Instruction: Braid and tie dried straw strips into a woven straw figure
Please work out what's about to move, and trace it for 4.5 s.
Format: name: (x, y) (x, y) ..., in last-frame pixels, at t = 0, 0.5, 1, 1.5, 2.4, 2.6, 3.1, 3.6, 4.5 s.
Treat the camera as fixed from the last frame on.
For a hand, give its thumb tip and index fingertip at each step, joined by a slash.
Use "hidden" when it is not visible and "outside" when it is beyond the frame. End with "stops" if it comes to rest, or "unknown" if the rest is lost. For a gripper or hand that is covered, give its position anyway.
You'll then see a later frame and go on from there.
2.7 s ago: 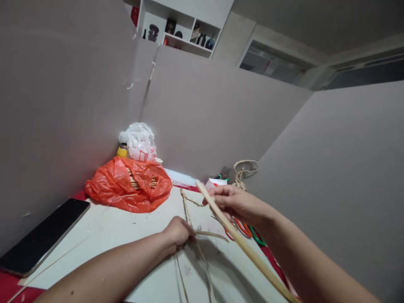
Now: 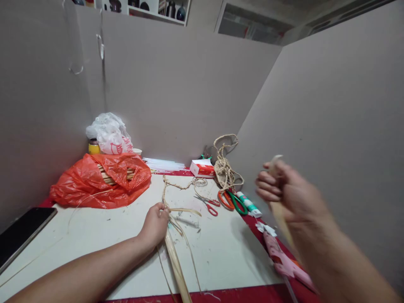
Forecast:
wide straw strip: (176, 265) (206, 259) (92, 202) stops
narrow straw strip: (281, 219) (213, 220) (162, 221) (188, 251) (176, 250) (172, 253) (170, 257) stops
right hand: (263, 161)/(264, 170) (190, 250)/(198, 248) (141, 172)/(143, 177) (171, 222)/(178, 225) (173, 221)/(180, 225) (166, 223)/(177, 229) (166, 224)/(171, 226) (170, 223)/(174, 225) (168, 226)/(172, 224)

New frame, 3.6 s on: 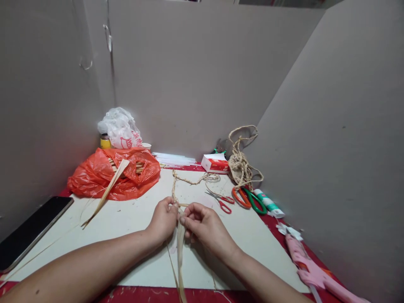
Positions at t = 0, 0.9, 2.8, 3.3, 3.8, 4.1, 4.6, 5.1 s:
braided straw cord: (174, 192) (175, 192) (174, 194) (176, 195) (177, 207) (176, 199) (178, 196) (180, 197)
thin straw strip: hidden hidden (205, 242) (166, 220) (123, 197) stops
narrow straw strip: (181, 252) (182, 252) hidden hidden (155, 214) (244, 231) (200, 232) (201, 235)

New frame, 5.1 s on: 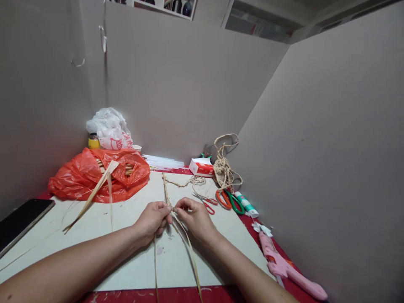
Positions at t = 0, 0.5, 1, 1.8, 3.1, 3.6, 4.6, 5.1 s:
narrow straw strip: (186, 236) (184, 249) (187, 259) (151, 257) (146, 244) (144, 249) (139, 261) hidden
left hand: (174, 205)/(170, 214) (174, 207)/(170, 217) (174, 209)/(172, 216) (176, 208)/(175, 207) (168, 210)/(171, 211) (172, 222)/(175, 215) (171, 216)/(171, 222) (171, 214)/(172, 221)
right hand: (178, 208)/(176, 212) (180, 206)/(174, 206) (171, 219)/(169, 226) (182, 202)/(185, 210) (170, 210)/(168, 215) (168, 211)/(175, 219) (170, 219)/(173, 226) (179, 219)/(180, 228)

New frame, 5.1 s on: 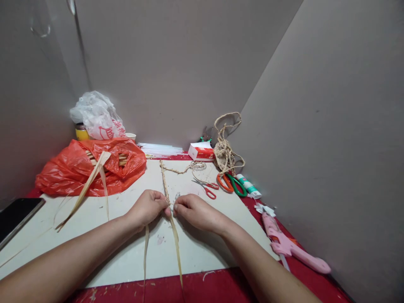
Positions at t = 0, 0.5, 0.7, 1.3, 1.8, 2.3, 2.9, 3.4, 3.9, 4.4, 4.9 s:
left hand: (169, 204)/(170, 211) (172, 206)/(170, 210) (173, 203)/(172, 205) (174, 201)/(173, 198) (168, 208)/(170, 210) (171, 220)/(176, 194) (169, 208)/(167, 215) (166, 209)/(164, 214) (168, 208)/(168, 213) (174, 202)/(167, 206) (174, 204)/(167, 208)
right hand: (177, 208)/(179, 217) (170, 218)/(169, 229) (165, 228)/(178, 241) (168, 196)/(171, 210) (167, 204)/(168, 213) (169, 206)/(179, 211) (167, 209)/(170, 215) (172, 209)/(173, 216) (176, 208)/(180, 219) (170, 260)/(178, 264) (167, 198)/(174, 213)

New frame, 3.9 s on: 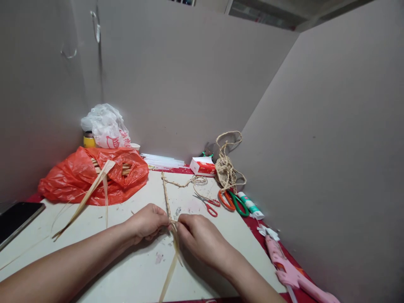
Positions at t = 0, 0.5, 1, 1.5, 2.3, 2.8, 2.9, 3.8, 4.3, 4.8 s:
left hand: (170, 222)/(169, 229) (176, 217)/(168, 220) (177, 219)/(168, 223) (168, 224)/(165, 232) (184, 282)/(169, 290) (174, 224)/(173, 232) (173, 223)/(171, 232) (172, 225)/(169, 232) (176, 225)/(168, 227) (177, 223)/(171, 230)
right hand: (177, 223)/(181, 236) (170, 281)/(178, 287) (169, 212)/(175, 229) (170, 221)/(179, 233) (170, 222)/(172, 230) (172, 224)/(174, 230) (171, 226)/(173, 234) (173, 234)/(171, 246) (174, 256)/(185, 273) (170, 217)/(175, 238)

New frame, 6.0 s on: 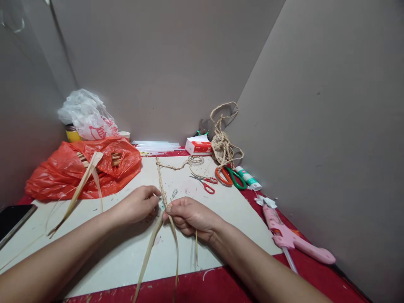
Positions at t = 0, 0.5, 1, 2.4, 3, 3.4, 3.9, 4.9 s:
left hand: (161, 202)/(162, 207) (169, 212)/(170, 214) (170, 209)/(168, 219) (174, 207)/(174, 193) (170, 214)/(167, 220) (168, 227)/(168, 230) (179, 261)/(170, 273) (170, 214)/(167, 224)
right hand: (166, 209)/(165, 218) (166, 209)/(166, 218) (170, 216)/(167, 227) (167, 200)/(170, 211) (172, 214)/(175, 223) (170, 216)/(178, 225) (166, 212)/(168, 223) (170, 216)/(168, 227)

